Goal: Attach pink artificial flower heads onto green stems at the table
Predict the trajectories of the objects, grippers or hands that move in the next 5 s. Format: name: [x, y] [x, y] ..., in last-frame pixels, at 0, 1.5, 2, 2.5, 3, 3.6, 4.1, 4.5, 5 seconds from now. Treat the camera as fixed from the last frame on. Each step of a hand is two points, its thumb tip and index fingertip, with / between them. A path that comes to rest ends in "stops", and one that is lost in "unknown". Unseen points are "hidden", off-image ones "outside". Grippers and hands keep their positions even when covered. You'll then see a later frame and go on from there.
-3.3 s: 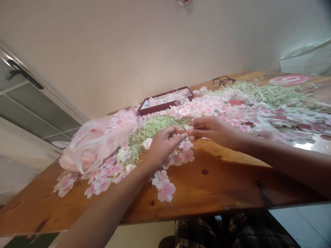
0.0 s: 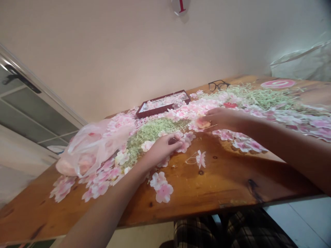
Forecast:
pink artificial flower head: [203, 123] [186, 136] [183, 135] [178, 136] [178, 134] [185, 133] [183, 131] [182, 132] [178, 133]
left hand: [182, 143]/[181, 145] [182, 135]/[183, 140] [181, 135]/[181, 137] [185, 139]/[183, 141] [180, 135]/[178, 126] [185, 137]/[184, 136] [182, 136]/[180, 131] [181, 135]/[178, 135] [176, 133]/[174, 132]
right hand: [200, 119]/[208, 122] [188, 139]/[194, 138] [190, 134]/[195, 136] [189, 130]/[188, 127] [191, 123]/[192, 127] [190, 135]/[193, 137] [186, 132]/[189, 137] [186, 131]/[187, 136] [196, 122]/[197, 124]

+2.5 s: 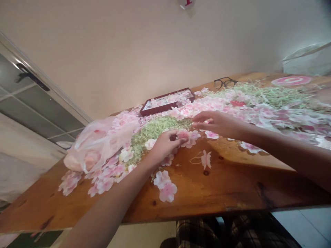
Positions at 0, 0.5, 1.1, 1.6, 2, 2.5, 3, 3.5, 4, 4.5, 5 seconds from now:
pink artificial flower head: [183, 135] [182, 133] [190, 132] [188, 129] [186, 131] [182, 131] [180, 131] [180, 131] [184, 132] [186, 131] [185, 129]
left hand: [189, 138]/[187, 140] [185, 133]/[183, 124] [190, 136]/[189, 135] [186, 134]/[185, 130] [185, 134]/[182, 134] [180, 132]/[178, 131] [178, 130]/[176, 129] [178, 130]/[176, 129] [183, 133]/[183, 135] [188, 134]/[189, 136] [185, 132]/[182, 133]
right hand: [194, 128]/[193, 126] [197, 122]/[197, 126] [195, 134]/[198, 136] [191, 130]/[194, 136] [191, 130]/[192, 134] [201, 120]/[202, 123] [205, 136]/[207, 136] [201, 131]/[202, 132] [191, 132]/[193, 132] [191, 132]/[193, 130] [192, 132]/[191, 130]

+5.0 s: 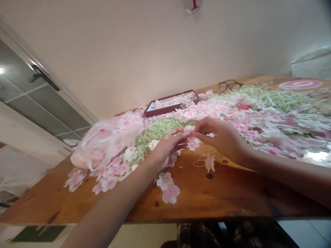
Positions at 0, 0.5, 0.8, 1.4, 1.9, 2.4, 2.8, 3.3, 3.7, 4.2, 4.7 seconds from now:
thin green branching stem: [199, 163] [199, 163] [199, 163] [199, 163] [198, 155] [197, 157] [188, 145] [191, 136] [191, 136] [191, 137] [190, 133]
pink artificial flower head: [209, 163] [209, 163] [209, 163] [209, 163] [207, 156] [207, 157] [192, 157] [191, 148] [195, 145] [196, 147] [195, 141]
pink artificial flower head: [190, 131] [193, 132] [194, 133] [195, 132] [201, 124] [200, 125] [197, 128] [195, 129] [195, 131] [195, 132] [198, 126]
left hand: [189, 134]/[186, 135] [191, 134]/[190, 133] [191, 137]/[192, 136] [190, 135]/[190, 133] [200, 155]/[202, 155] [199, 156]/[197, 151] [194, 144]/[193, 142] [191, 135]/[192, 134] [193, 136]/[191, 137] [192, 137]/[192, 139] [187, 131]/[188, 131]
right hand: [196, 134]/[196, 132] [196, 131]/[199, 128] [196, 129]/[195, 130] [196, 133]/[198, 138] [200, 124]/[203, 129] [200, 124]/[204, 131] [197, 129]/[201, 133] [197, 130]/[200, 134] [197, 132]/[199, 135] [195, 134]/[199, 138] [200, 122]/[199, 128]

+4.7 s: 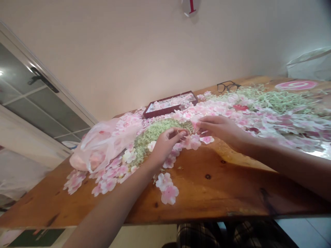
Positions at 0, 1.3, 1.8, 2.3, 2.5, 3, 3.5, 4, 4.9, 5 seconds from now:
thin green branching stem: [188, 134] [186, 132] [188, 131] [200, 154] [198, 152] [193, 156] stops
pink artificial flower head: [193, 142] [194, 143] [195, 141] [208, 164] [205, 160] [205, 165] stops
pink artificial flower head: [196, 127] [188, 133] [186, 140] [195, 165] [192, 160] [188, 166] stops
pink artificial flower head: hidden hidden hidden hidden [207, 137] [201, 130] [194, 137] [188, 135] stops
left hand: [186, 132]/[186, 132] [185, 132]/[187, 125] [182, 131]/[185, 126] [201, 151]/[204, 151] [200, 148]/[203, 146] [192, 137]/[195, 136] [192, 138]/[190, 138] [186, 133]/[182, 132] [192, 140]/[185, 140] [192, 140]/[186, 139]
right hand: [198, 123]/[197, 129] [192, 134]/[194, 131] [203, 118]/[205, 124] [208, 122]/[210, 125] [206, 138]/[211, 135] [201, 134]/[202, 126] [197, 141]/[194, 132] [203, 133]/[205, 132] [191, 140]/[193, 144] [194, 136]/[194, 143]

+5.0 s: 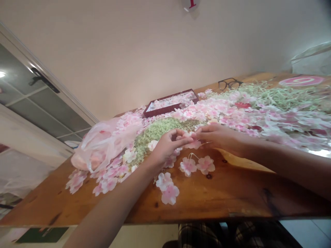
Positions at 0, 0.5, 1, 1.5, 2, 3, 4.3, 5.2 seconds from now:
pink artificial flower head: [189, 136] [186, 137] [194, 138] [193, 138] [192, 135] [177, 130] [182, 132] [188, 134]
left hand: [192, 139]/[186, 138] [183, 131]/[183, 133] [189, 136]/[187, 134] [192, 139]/[189, 131] [189, 137]/[188, 136] [176, 129]/[174, 130] [183, 131]/[182, 133] [186, 136]/[186, 134]
right hand: [194, 135]/[195, 142] [199, 130]/[200, 130] [202, 130]/[201, 131] [195, 132]/[194, 138] [195, 133]/[198, 138] [204, 124]/[203, 127] [189, 131]/[187, 127] [189, 133]/[188, 126]

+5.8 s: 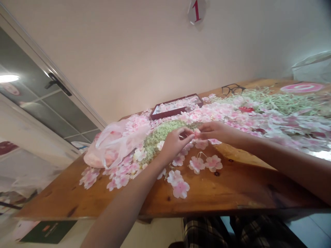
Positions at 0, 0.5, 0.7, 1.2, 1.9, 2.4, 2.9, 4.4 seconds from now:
thin green branching stem: [201, 154] [202, 153] [202, 143] [194, 134] [192, 128] [193, 129] stops
pink artificial flower head: [214, 163] [213, 163] [210, 157] [202, 142] stops
pink artificial flower head: [197, 165] [197, 164] [204, 141] [187, 146] [190, 140] [185, 144] stops
pink artificial flower head: [197, 134] [201, 128] [201, 127] [198, 133] [200, 128] stops
left hand: [195, 135]/[194, 136] [195, 153]/[209, 160] [198, 147]/[205, 149] [193, 134]/[196, 132] [191, 127]/[190, 127] [192, 129]/[192, 130] [192, 130]/[191, 131] [193, 131]/[191, 133]
right hand: [197, 136]/[196, 136] [200, 129]/[202, 133] [201, 128]/[203, 133] [198, 133]/[199, 138] [200, 129]/[205, 133] [198, 124]/[201, 129] [198, 126]/[198, 129] [199, 127]/[200, 130]

